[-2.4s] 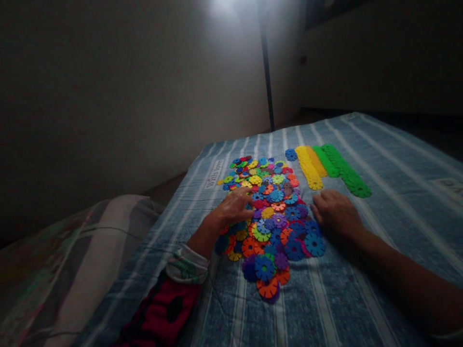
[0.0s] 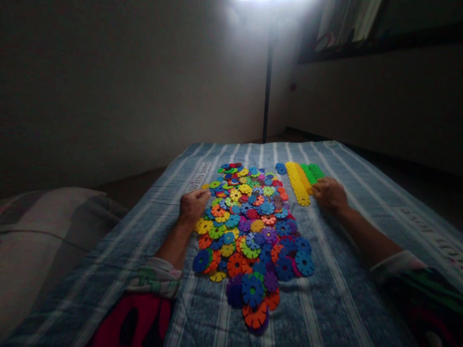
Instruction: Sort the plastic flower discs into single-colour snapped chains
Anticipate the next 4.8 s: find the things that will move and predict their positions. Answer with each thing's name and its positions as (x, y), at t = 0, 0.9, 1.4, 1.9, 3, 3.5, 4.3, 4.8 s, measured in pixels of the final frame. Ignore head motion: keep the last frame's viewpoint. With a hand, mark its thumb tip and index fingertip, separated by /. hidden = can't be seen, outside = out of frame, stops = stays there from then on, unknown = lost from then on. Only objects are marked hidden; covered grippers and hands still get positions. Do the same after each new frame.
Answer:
left hand: (210, 194)/(211, 193) (222, 195)/(222, 196) (224, 196)/(223, 196) (222, 198)/(224, 196) (223, 199)/(225, 198) (223, 199)/(225, 198) (228, 201)/(231, 199) (228, 201)/(230, 199)
right hand: (314, 188)/(314, 193) (267, 203)/(275, 212) (270, 210)/(269, 213) (267, 208)/(266, 207) (269, 206)/(272, 213) (265, 212)/(265, 213) (259, 212)/(265, 216) (258, 213)/(260, 215)

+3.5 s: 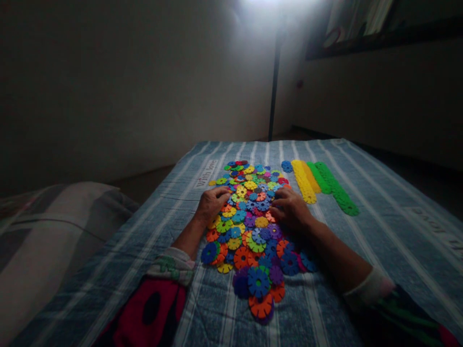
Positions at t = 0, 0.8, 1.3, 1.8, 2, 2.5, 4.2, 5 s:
right hand: (271, 208)/(270, 209) (264, 208)/(270, 212) (263, 209)/(265, 211) (261, 211)/(262, 209) (258, 212)/(261, 209) (260, 207)/(261, 211) (321, 186)/(319, 191) (290, 191)/(288, 196)

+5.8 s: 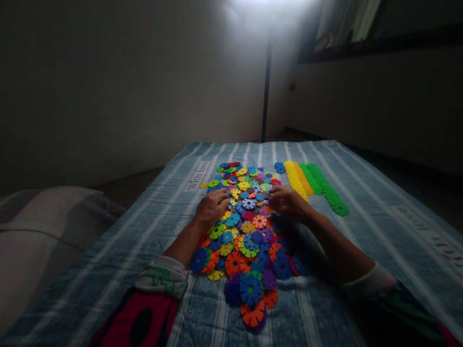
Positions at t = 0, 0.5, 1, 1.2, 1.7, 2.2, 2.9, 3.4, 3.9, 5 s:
amber flower disc: hidden hidden hidden hidden hidden hidden hidden hidden (281, 196) (312, 194)
right hand: (271, 204)/(270, 208) (315, 186)/(312, 188) (312, 188)/(309, 189) (315, 186)/(312, 186) (280, 195)/(278, 201) (273, 208)/(282, 209) (272, 206)/(278, 207) (272, 205)/(278, 208) (284, 193)/(282, 200) (313, 190)/(314, 197)

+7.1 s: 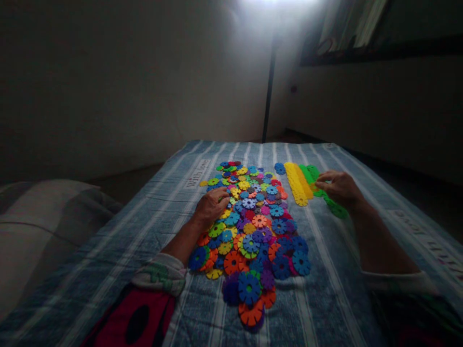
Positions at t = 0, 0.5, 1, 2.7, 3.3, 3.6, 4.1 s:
amber flower disc: (314, 188) (310, 196) stops
right hand: (316, 183)/(313, 186) (312, 192)/(310, 195) (312, 192)/(309, 192) unknown

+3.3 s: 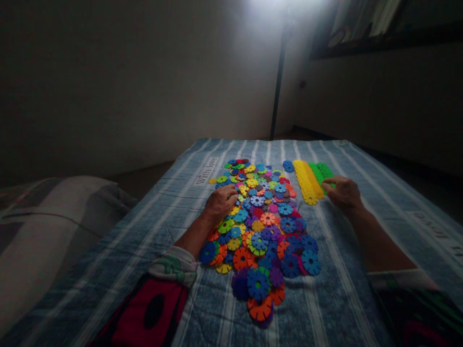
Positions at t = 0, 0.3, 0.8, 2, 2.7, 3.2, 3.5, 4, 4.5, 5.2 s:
amber flower disc: (258, 226) (258, 226) (258, 226) (313, 187) (322, 194) (319, 199) stops
right hand: (323, 184)/(320, 185) (311, 185)/(309, 186) (269, 211)/(269, 214) (310, 185)/(307, 191) (321, 189)/(317, 189) (256, 249)/(252, 234) (257, 230)/(257, 232) (237, 244)/(240, 243) (264, 216)/(263, 222) (273, 207)/(269, 209)

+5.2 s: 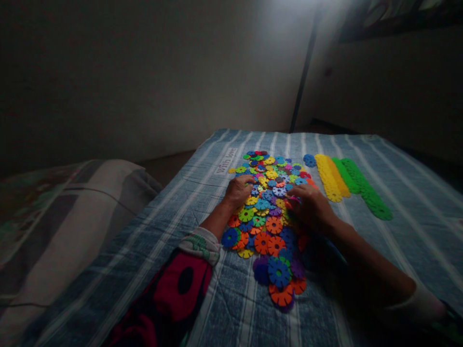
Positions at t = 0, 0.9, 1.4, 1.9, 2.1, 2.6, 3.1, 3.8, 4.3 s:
blue flower disc: (229, 237) (229, 237) (229, 237) (229, 237) (229, 237) (220, 260) stops
left hand: (251, 186)/(256, 184) (244, 184)/(246, 180) (236, 183)/(240, 180) (239, 180)/(241, 184) (242, 178)/(243, 183) (244, 179)/(244, 183) (256, 200)/(254, 179) (252, 189)/(251, 179) (243, 189)/(249, 179)
right hand: (292, 198)/(288, 200) (264, 227)/(266, 228) (267, 231)/(270, 235) (262, 230)/(261, 217) (253, 240)/(247, 224) (245, 256)/(246, 256) (257, 246)/(257, 245) (265, 223)/(263, 215) (261, 231)/(266, 232)

